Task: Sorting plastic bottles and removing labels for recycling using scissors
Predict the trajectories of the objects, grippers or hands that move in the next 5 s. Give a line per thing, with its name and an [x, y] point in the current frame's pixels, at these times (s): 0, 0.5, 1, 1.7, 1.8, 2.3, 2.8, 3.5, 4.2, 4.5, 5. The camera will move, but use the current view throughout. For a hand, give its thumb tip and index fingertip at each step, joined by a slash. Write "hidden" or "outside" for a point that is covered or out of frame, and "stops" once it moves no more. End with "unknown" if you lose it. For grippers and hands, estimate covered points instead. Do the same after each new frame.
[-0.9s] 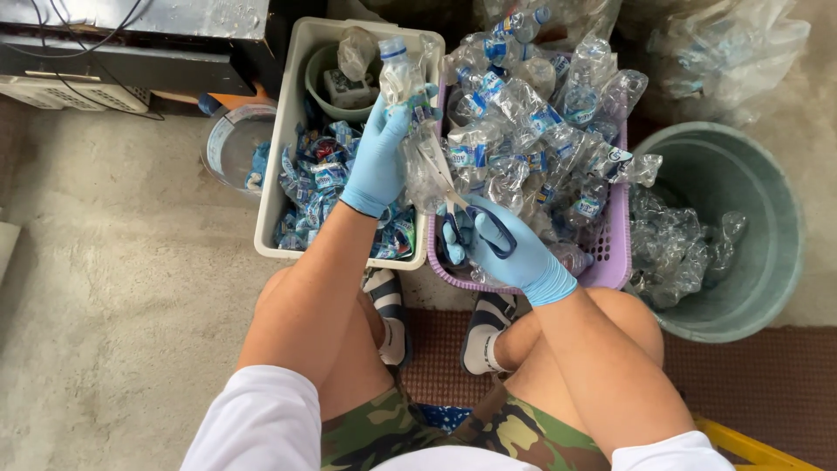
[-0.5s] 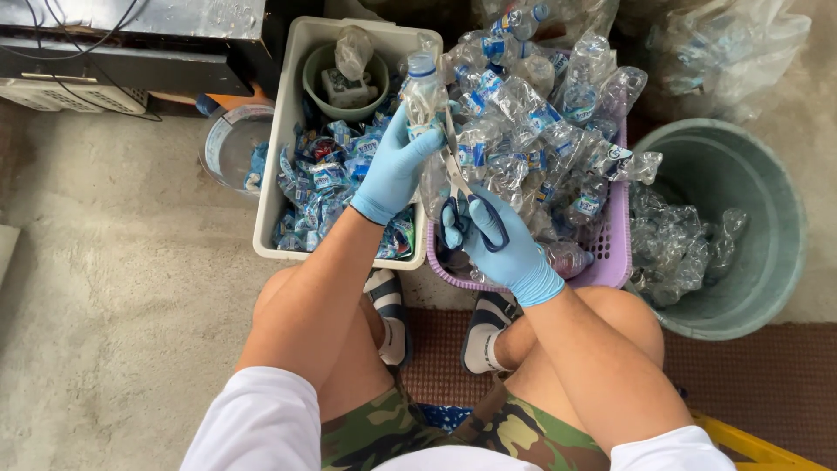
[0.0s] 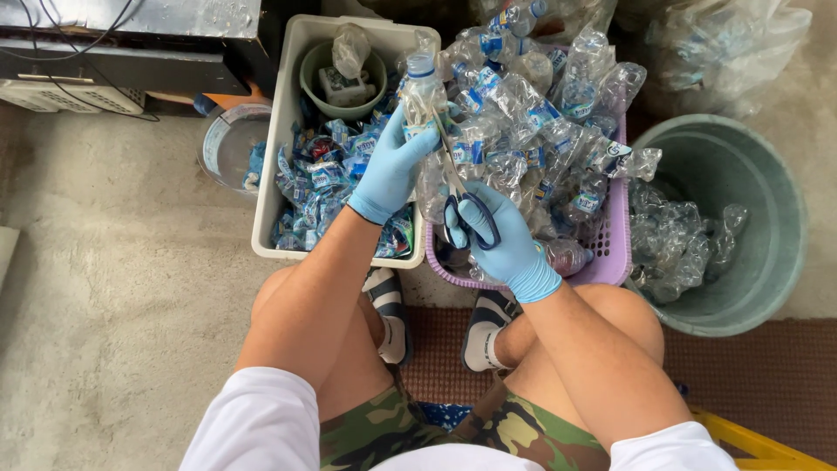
clear plastic bottle with blue cap: [426, 128] [364, 120] [369, 116] [371, 117] [373, 117] [410, 129] [469, 137] [476, 148] [473, 148] [477, 146] [491, 136]
blue-handled scissors: [459, 192] [453, 207] [429, 245] [428, 244] [428, 243] [437, 257] stops
bottle label: [424, 118] [353, 108] [358, 100] [364, 101] [365, 100] [403, 112] [463, 125] [449, 150] [443, 148] [440, 152] [379, 106]
left hand: [443, 132]/[423, 85] [359, 87]/[335, 82] [371, 89]/[341, 80] [380, 91]/[347, 78] [380, 92]/[339, 83] [419, 107]/[408, 85] [456, 138]/[441, 116] [458, 148]/[449, 137] [457, 151]/[444, 144] [459, 149]/[457, 141] [391, 127]/[388, 92]
right hand: [459, 204]/[456, 195] [451, 224]/[453, 208] [434, 264]/[444, 253] [435, 260]/[443, 262] [432, 263]/[444, 261] [469, 197]/[461, 163] [465, 195]/[486, 136] [489, 201]/[492, 150] [437, 213]/[474, 143] [467, 199]/[488, 144] [473, 196]/[505, 136]

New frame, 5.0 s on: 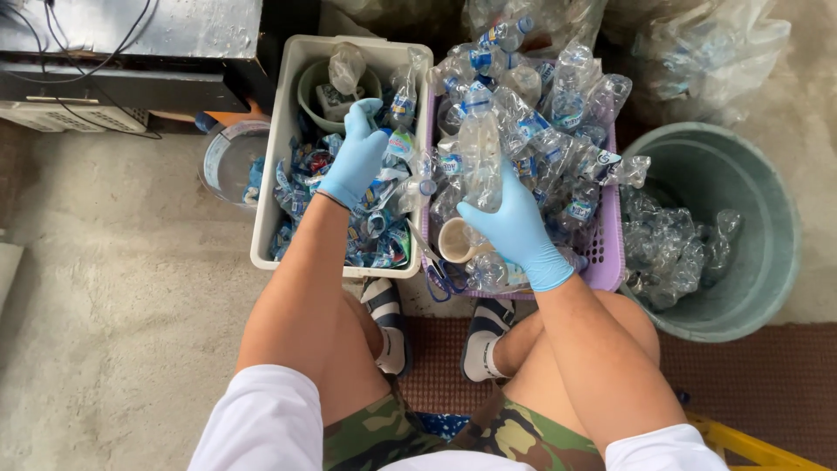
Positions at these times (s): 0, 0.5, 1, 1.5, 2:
clear plastic bottle with blue cap: [480, 148] [479, 149] [487, 148] [649, 138] [771, 227]
left hand: [384, 140]/[381, 107] [347, 138]/[348, 133] [368, 122]/[359, 102] [454, 171]/[459, 148] [495, 183]/[505, 162]
right hand: [464, 205]/[494, 147] [461, 208]/[492, 148] [468, 201]/[500, 145] [621, 159]/[635, 131] [764, 215]/[756, 218]

